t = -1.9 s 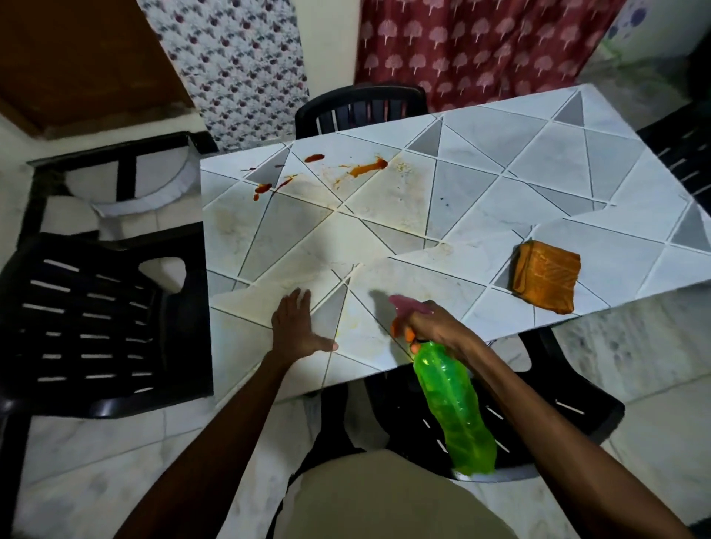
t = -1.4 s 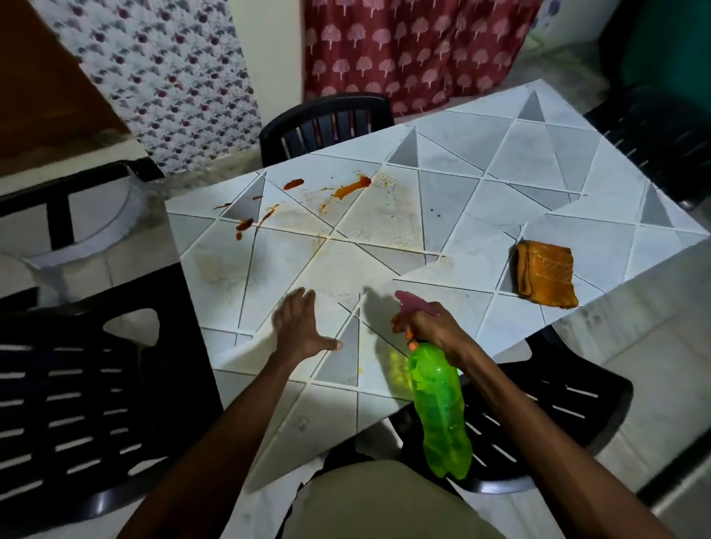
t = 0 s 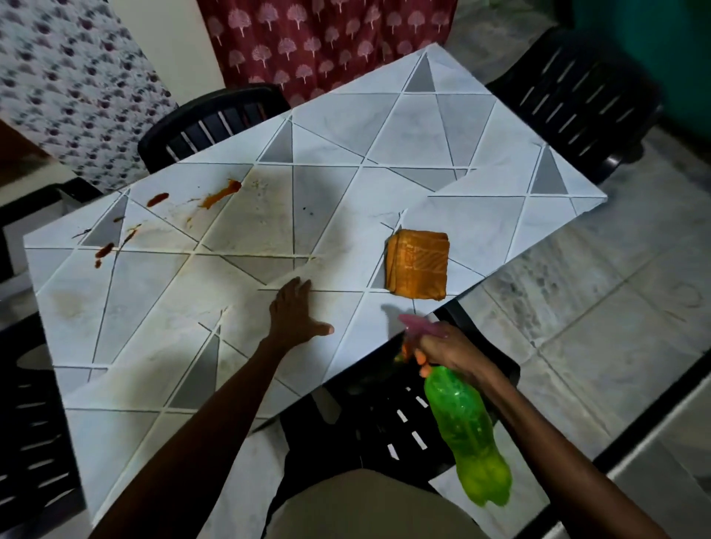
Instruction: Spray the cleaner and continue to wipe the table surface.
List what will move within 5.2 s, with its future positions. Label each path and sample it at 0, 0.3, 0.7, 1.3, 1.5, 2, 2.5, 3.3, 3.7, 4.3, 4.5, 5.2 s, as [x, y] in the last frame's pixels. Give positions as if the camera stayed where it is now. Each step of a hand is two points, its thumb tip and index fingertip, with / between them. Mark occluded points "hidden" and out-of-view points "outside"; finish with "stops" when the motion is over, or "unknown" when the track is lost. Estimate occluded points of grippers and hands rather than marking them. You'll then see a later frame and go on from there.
green spray bottle with pink nozzle: [459, 413] [495, 301] [493, 186] [483, 153] [485, 157] stops
folded orange cloth: [417, 264] [417, 264] [417, 264] [417, 264] [417, 264] [412, 265] [353, 268] [204, 274] [219, 266] [226, 158] [235, 172] [244, 160]
left hand: [344, 331]/[304, 281] [375, 298]/[343, 256] [368, 287]/[344, 236] [364, 288]/[348, 239] [363, 289]/[348, 241] [363, 288]/[347, 247] [322, 246]/[328, 256] [193, 255]/[207, 257] [181, 267]/[179, 259] [210, 249]/[186, 214] [211, 251]/[194, 224] [210, 251]/[186, 221]
right hand: [415, 345]/[396, 332] [486, 238]/[474, 205] [505, 141]/[507, 111] [492, 94]/[497, 79] [480, 119]/[515, 91] [420, 264]/[437, 262] [358, 259]/[355, 248] [206, 249]/[197, 257] [212, 265]/[224, 254] [237, 153]/[229, 149] [226, 172]/[258, 175] [219, 171]/[228, 146]

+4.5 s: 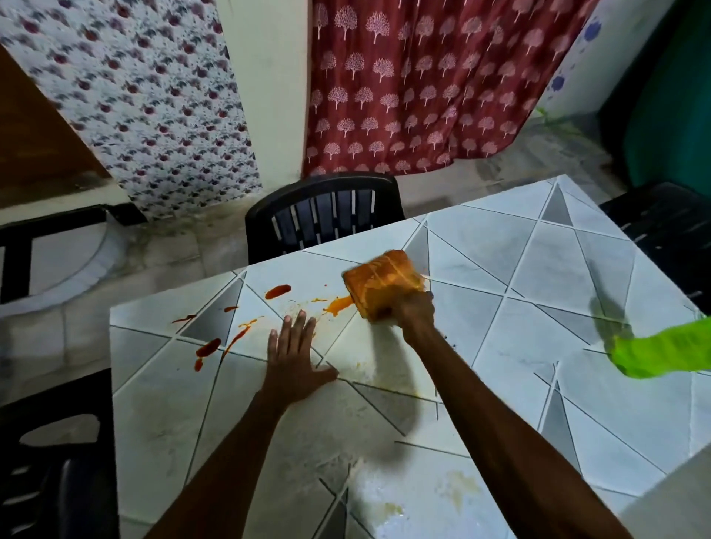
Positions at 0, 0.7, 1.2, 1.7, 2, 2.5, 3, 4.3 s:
folded orange cloth: [382, 282] [380, 262] [399, 247] [407, 259] [374, 304] [366, 304] [352, 276] [288, 334]
left hand: [340, 374]/[313, 326] [334, 370]/[310, 325] [333, 369]/[310, 323] [334, 368]/[310, 322] [335, 367]/[310, 321] [335, 367]/[308, 322] [333, 367]/[307, 324] [259, 394]/[232, 366]
right hand: [380, 286]/[402, 288] [354, 271]/[364, 242] [369, 246]/[387, 223] [380, 265]/[392, 238] [353, 325]/[352, 286] [343, 320]/[348, 283] [324, 284]/[337, 252] [270, 358]/[266, 316]

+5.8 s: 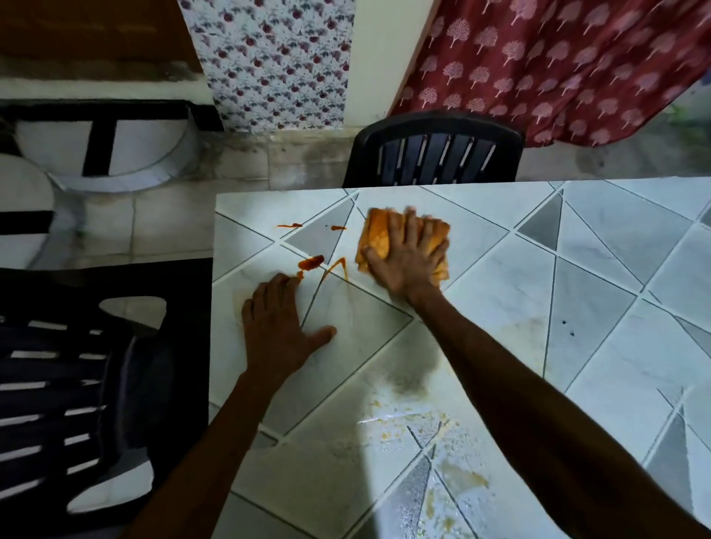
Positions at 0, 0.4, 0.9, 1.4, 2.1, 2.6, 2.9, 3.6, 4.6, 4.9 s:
folded orange cloth: [403, 244] [418, 292] [396, 332] [353, 237] [331, 250] [348, 239] [367, 342] [354, 360] [355, 324] [307, 218]
left hand: [333, 326]/[292, 280] [334, 327]/[293, 277] [298, 334]/[263, 285] [296, 338]/[257, 284] [296, 337]/[257, 284] [295, 335]/[257, 286] [298, 338]/[262, 284] [279, 333]/[260, 290] [269, 342]/[232, 301] [267, 341]/[228, 299]
right hand: [366, 247]/[395, 211] [385, 300]/[399, 257] [366, 355]/[372, 302] [319, 248]/[338, 208] [297, 263]/[314, 219] [309, 244]/[333, 205] [334, 362]/[337, 314] [322, 379]/[332, 329] [329, 345]/[328, 299] [267, 222]/[290, 186]

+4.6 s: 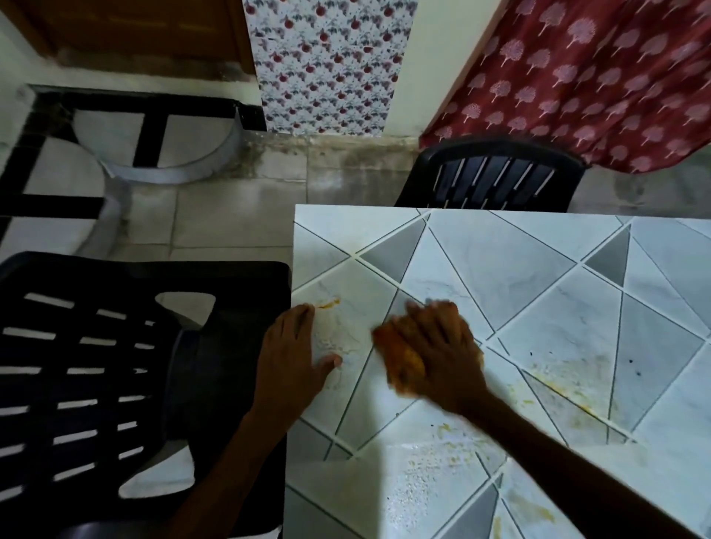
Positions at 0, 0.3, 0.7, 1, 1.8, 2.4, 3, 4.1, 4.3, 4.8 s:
folded orange cloth: [425, 347] [379, 236] [429, 329] [360, 271] [316, 309] [342, 227] [408, 237] [458, 343] [410, 324] [425, 364]
left hand: [342, 357]/[306, 313] [341, 356]/[303, 311] [323, 362]/[288, 330] [298, 371]/[290, 337] [237, 338]/[283, 337] [271, 342]/[298, 332] [294, 348]/[287, 330] [309, 384]/[290, 353] [289, 425]/[281, 387] [286, 440]/[290, 414]
right hand: [399, 365]/[399, 318] [342, 237]/[365, 203] [401, 340]/[408, 300] [324, 286]/[340, 243] [279, 326]/[292, 277] [308, 232]/[328, 202] [372, 231]/[401, 205] [429, 355]/[435, 311] [373, 330]/[393, 288] [387, 367]/[406, 324]

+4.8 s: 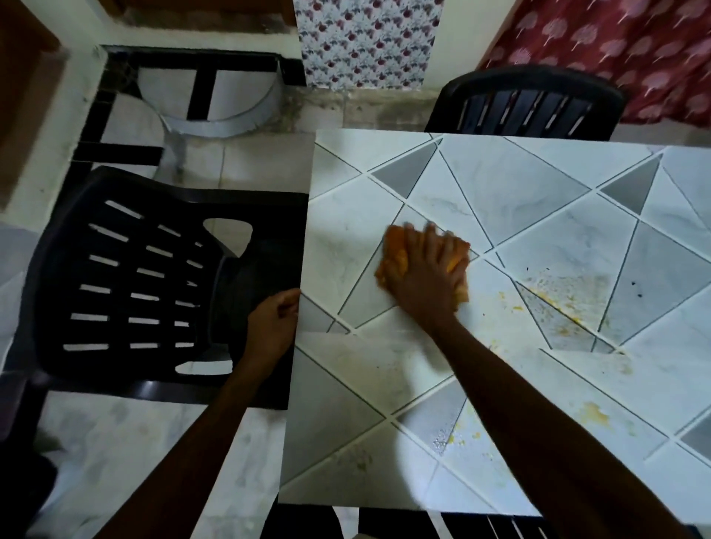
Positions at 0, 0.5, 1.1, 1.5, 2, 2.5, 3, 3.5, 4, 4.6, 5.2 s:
folded orange cloth: [423, 266] [398, 315] [445, 317] [454, 323] [551, 234] [522, 333] [631, 339] [631, 342] [614, 353] [650, 414] outside
left hand: [298, 309]/[303, 292] [288, 339]/[300, 316] [348, 335]/[350, 309] [396, 321]/[396, 263] [450, 332]/[445, 260] [450, 337]/[455, 263] [458, 324]/[456, 264] [457, 331]/[453, 263] [456, 331]/[454, 265] [499, 325]/[527, 287] [550, 366]/[574, 325]
right hand: [389, 265]/[409, 231] [365, 315]/[380, 276] [414, 316]/[436, 278] [421, 321]/[447, 283] [522, 232]/[542, 202] [483, 337]/[500, 295] [593, 327]/[631, 300] [594, 330]/[630, 303] [577, 341]/[611, 313] [612, 399]/[654, 373] [672, 488]/[707, 449]

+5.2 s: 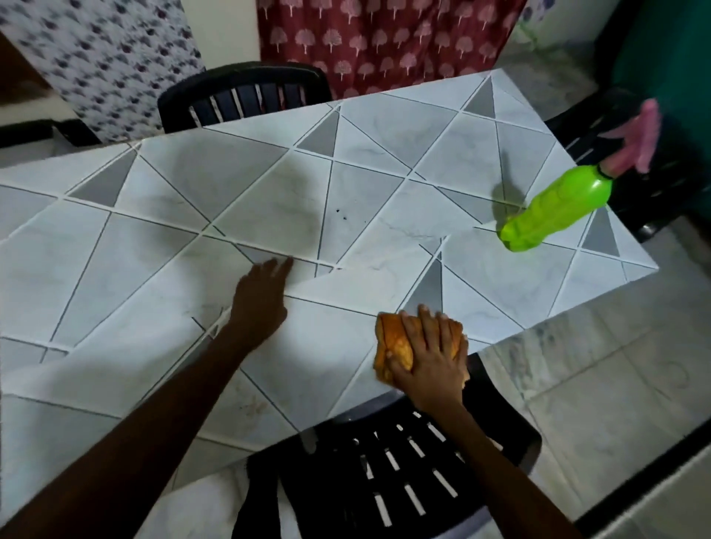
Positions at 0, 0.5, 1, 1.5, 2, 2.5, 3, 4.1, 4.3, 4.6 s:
folded orange cloth: [420, 348] [395, 357] [373, 348] [491, 310] [325, 344] [295, 317] [295, 329] [283, 433] [320, 363] [207, 316]
left hand: [277, 303]/[285, 261] [304, 348]/[291, 321] [299, 355]/[289, 326] [297, 350]/[292, 323] [243, 350]/[250, 329] [171, 381]/[168, 347] [172, 380]/[169, 341] [144, 408]/[137, 379] [111, 430]/[97, 389] [94, 430]/[85, 385]
right hand: [393, 358]/[410, 315] [367, 376]/[372, 328] [340, 361]/[349, 315] [470, 296]/[494, 280] [295, 361]/[295, 319] [261, 314]/[279, 280] [263, 322]/[286, 290] [259, 454]/[256, 404] [291, 359]/[305, 319] [168, 317]/[185, 278]

